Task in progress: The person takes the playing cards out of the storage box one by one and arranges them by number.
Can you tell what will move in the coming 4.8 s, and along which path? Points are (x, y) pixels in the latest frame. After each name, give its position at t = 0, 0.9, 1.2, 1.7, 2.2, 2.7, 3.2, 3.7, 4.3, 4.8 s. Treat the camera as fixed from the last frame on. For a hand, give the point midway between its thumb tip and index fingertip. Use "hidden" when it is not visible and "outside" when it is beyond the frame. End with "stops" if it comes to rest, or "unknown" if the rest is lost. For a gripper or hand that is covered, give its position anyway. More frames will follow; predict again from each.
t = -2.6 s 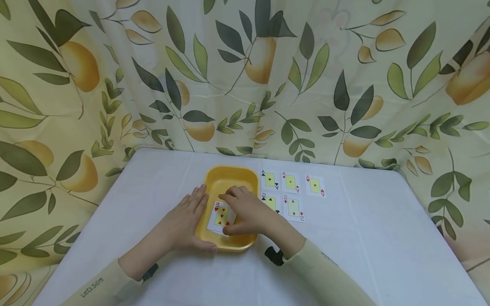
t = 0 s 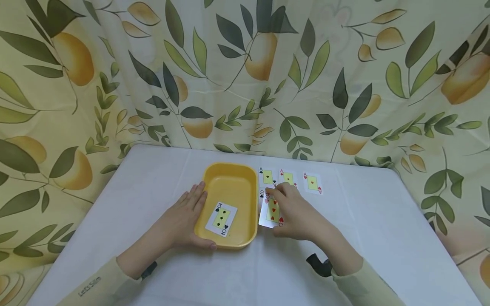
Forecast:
three of hearts playing card: (273, 210) (271, 234) (271, 234) stops
three of spades playing card: (221, 218) (221, 218) (221, 218) (221, 218) (221, 218) (218, 222) (217, 225) (216, 225) (231, 205) (258, 203)
right hand: (276, 210) (275, 232) (275, 233) (272, 224) (236, 216) (222, 222) (220, 228) (219, 229) (235, 204) (260, 203)

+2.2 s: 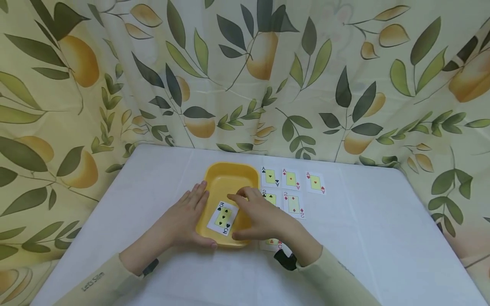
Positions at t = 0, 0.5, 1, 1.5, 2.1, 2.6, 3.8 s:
three of spades playing card: (224, 218) (220, 221) (218, 224) (218, 224) (232, 204) (259, 202) (299, 225)
right hand: (237, 215) (224, 222) (222, 227) (220, 228) (236, 204) (261, 202) (301, 224)

